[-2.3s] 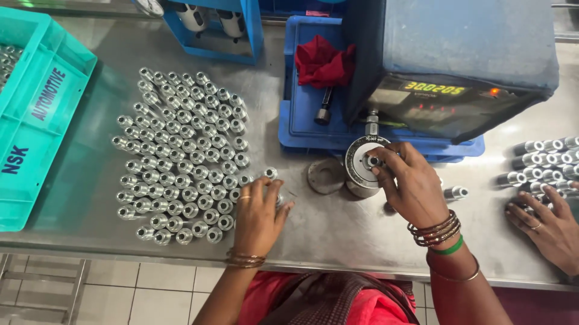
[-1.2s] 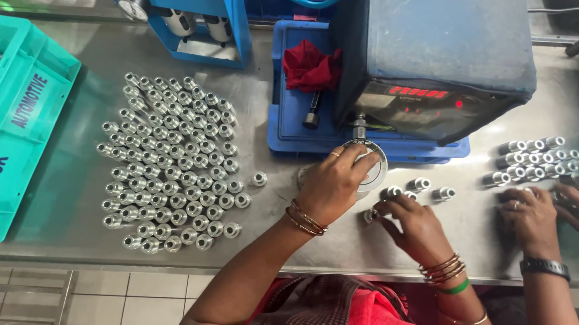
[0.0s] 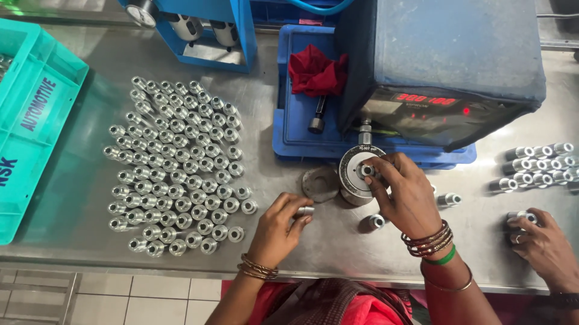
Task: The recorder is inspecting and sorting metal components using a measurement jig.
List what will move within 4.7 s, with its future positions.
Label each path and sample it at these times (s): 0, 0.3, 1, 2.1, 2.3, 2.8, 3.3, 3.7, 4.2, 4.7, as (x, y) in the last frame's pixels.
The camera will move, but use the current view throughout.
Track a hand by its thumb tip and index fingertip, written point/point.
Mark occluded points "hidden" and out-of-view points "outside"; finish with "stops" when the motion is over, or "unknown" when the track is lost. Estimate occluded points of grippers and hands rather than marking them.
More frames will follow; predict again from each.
steel cylindrical component: (365, 170) (367, 171) (371, 173) (427, 209) (422, 213) hidden hidden hidden hidden hidden
steel cylindrical component: (304, 210) (321, 191) (358, 166) hidden hidden (359, 172) (362, 171) (365, 172) (366, 218) (368, 231)
steel cylindrical component: (249, 207) (249, 207) (249, 207) (249, 207) (249, 207) (262, 210) (273, 212) (284, 209) (353, 183) (358, 178)
left hand: (308, 220)/(309, 205) (329, 201)/(316, 179) (362, 173)/(364, 152) (353, 180)/(379, 158) (368, 191)/(377, 159) (269, 217)/(252, 196) (277, 212)/(266, 190) (286, 215)/(281, 196) (354, 194)/(356, 170) (364, 185)/(380, 162)
right hand: (367, 179)/(367, 162) (367, 179)/(370, 162) (374, 180)/(377, 161) (433, 206)/(440, 195) (417, 192)/(422, 181) (365, 183)/(366, 163) (363, 180)/(370, 163) (363, 180)/(370, 162) (374, 219)/(377, 198) (369, 240)/(365, 223)

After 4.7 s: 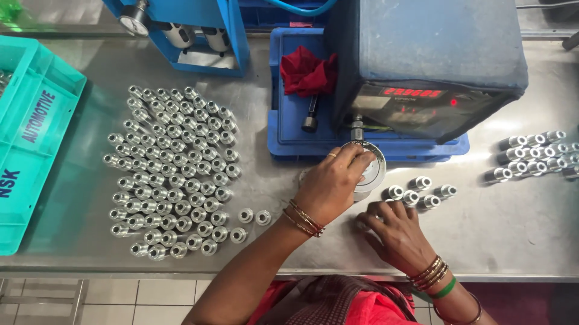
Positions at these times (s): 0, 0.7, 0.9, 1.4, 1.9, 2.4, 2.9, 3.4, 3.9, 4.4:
steel cylindrical component: (351, 172) (358, 167) (359, 168) (359, 168) (356, 164) (420, 176) (420, 189) stops
steel cylindrical component: (262, 218) (262, 218) (262, 218) (264, 220) (277, 209) (311, 191) (351, 169) (356, 166) stops
steel cylindrical component: (245, 215) (245, 215) (245, 215) (245, 215) (245, 215) (245, 215) (245, 215) (255, 217) (266, 223) (304, 189)
left hand: (357, 178)/(371, 155) (357, 188)/(356, 166) (347, 188)/(345, 169) (268, 230)/(257, 212) (286, 220)/(277, 199) (360, 178)/(364, 154) (348, 195)/(341, 157) (266, 224)/(261, 213) (272, 227)/(259, 215) (317, 197)/(299, 175)
right hand: (366, 233)/(361, 216) (372, 218)/(377, 191) (387, 204)/(389, 186) (440, 172)/(454, 163) (357, 171)/(362, 157) (426, 174)/(436, 167) (414, 177)/(426, 162) (358, 174)/(360, 158) (354, 175)/(361, 157) (361, 171)/(366, 155)

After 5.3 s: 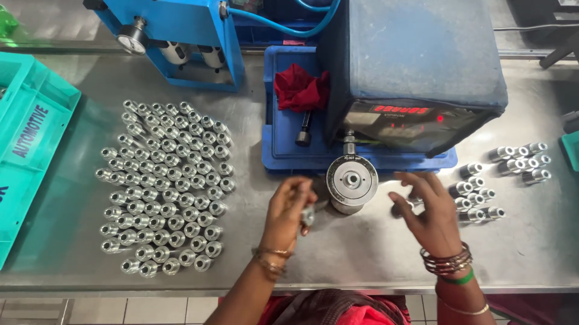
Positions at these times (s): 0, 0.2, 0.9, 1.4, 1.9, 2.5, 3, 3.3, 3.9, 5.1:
steel cylindrical component: (352, 180) (353, 179) (354, 180) (388, 173) (387, 204) hidden hidden hidden hidden hidden
steel cylindrical component: (308, 215) (280, 229) (298, 205) (345, 185) (347, 183) (349, 180) (353, 180) (355, 177) (351, 242) hidden
steel cylindrical component: hidden hidden hidden hidden hidden hidden hidden hidden (232, 227) (309, 225)
left hand: (317, 197)/(317, 186) (277, 211)/(281, 211) (311, 210)/(304, 195) (352, 193)/(349, 173) (351, 194)/(366, 172) (221, 264)/(185, 255) (232, 249)/(206, 234) (240, 247)/(212, 230) (260, 247)/(238, 230) (268, 237)/(241, 223)
right hand: (389, 196)/(397, 174) (351, 190)/(351, 169) (347, 188)/(353, 171) (386, 183)/(395, 166) (390, 204)/(393, 189) (354, 189)/(354, 171) (352, 186)/(357, 170) (353, 185)/(357, 169) (363, 243)/(361, 228) (310, 239)/(313, 218)

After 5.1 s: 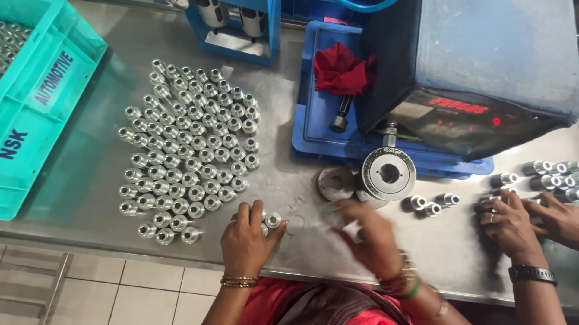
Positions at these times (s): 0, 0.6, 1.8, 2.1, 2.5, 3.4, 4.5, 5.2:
steel cylindrical component: (333, 216) (390, 175) (389, 174) (389, 172) (386, 172) (392, 176) (424, 230) hidden
steel cylindrical component: hidden hidden hidden (298, 219) (286, 224) (266, 213) hidden (386, 174)
steel cylindrical component: (272, 220) (274, 221) (301, 204) (313, 204) stops
steel cylindrical component: hidden hidden (291, 197) (299, 204) (297, 210) stops
left hand: (286, 222)/(260, 204) (284, 221)/(263, 202) (313, 210)/(286, 187) (313, 216)/(293, 199) (294, 229)/(285, 207) (282, 219)/(270, 203) (392, 188)/(399, 169) (330, 233)/(329, 227)
right hand: (332, 229)/(340, 209) (386, 186)/(396, 165) (387, 184)/(387, 164) (381, 181)/(388, 162) (377, 180)/(386, 165) (393, 181)/(401, 163) (411, 202)/(418, 187) (386, 185)/(389, 165)

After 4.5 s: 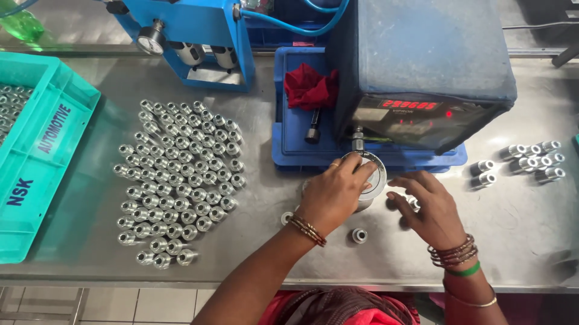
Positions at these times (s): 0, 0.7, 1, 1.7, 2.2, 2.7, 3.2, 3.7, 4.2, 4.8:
steel cylindrical component: hidden (313, 238) (315, 216) (335, 186) (344, 223) hidden hidden hidden hidden hidden
left hand: (370, 185)/(373, 166) (321, 236)/(320, 231) (330, 219)/(327, 209) (343, 196)/(339, 177) (350, 232)/(344, 215) (329, 224)/(323, 210) (325, 226)/(313, 206) (322, 226)/(312, 206) (323, 227)/(312, 205) (318, 244)/(314, 222)
right hand: (391, 196)/(395, 181) (364, 183)/(364, 164) (362, 183)/(365, 166) (367, 180)/(373, 164) (370, 181)/(374, 165) (366, 185)/(368, 166) (368, 184)/(370, 168) (364, 182)/(372, 168) (360, 183)/(369, 167) (358, 180)/(370, 167)

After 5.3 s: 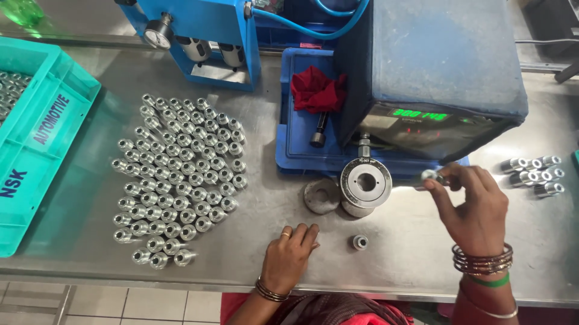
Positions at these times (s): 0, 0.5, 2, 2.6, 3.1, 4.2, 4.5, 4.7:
steel cylindrical component: (429, 178) (432, 207) stops
steel cylindrical component: hidden (354, 196) (365, 181) (367, 180) (391, 181) hidden hidden hidden
steel cylindrical component: hidden hidden hidden (285, 230) (313, 216) (370, 182) (365, 179) (365, 178)
steel cylindrical component: hidden hidden hidden hidden (295, 230) (304, 223) (312, 251) (336, 246)
left hand: (317, 245)/(314, 226) (359, 207)/(354, 185) (289, 233)/(285, 233) (291, 233)/(282, 218) (318, 224)/(307, 205) (299, 205)/(302, 206) (319, 256)/(318, 244) (338, 252)/(340, 230)
right hand: (422, 183)/(438, 176) (436, 197)/(448, 189) (362, 191)/(363, 172) (362, 188)/(369, 172) (387, 191)/(405, 176) (363, 190)/(363, 170) (361, 192)/(358, 175) (360, 192)/(360, 174)

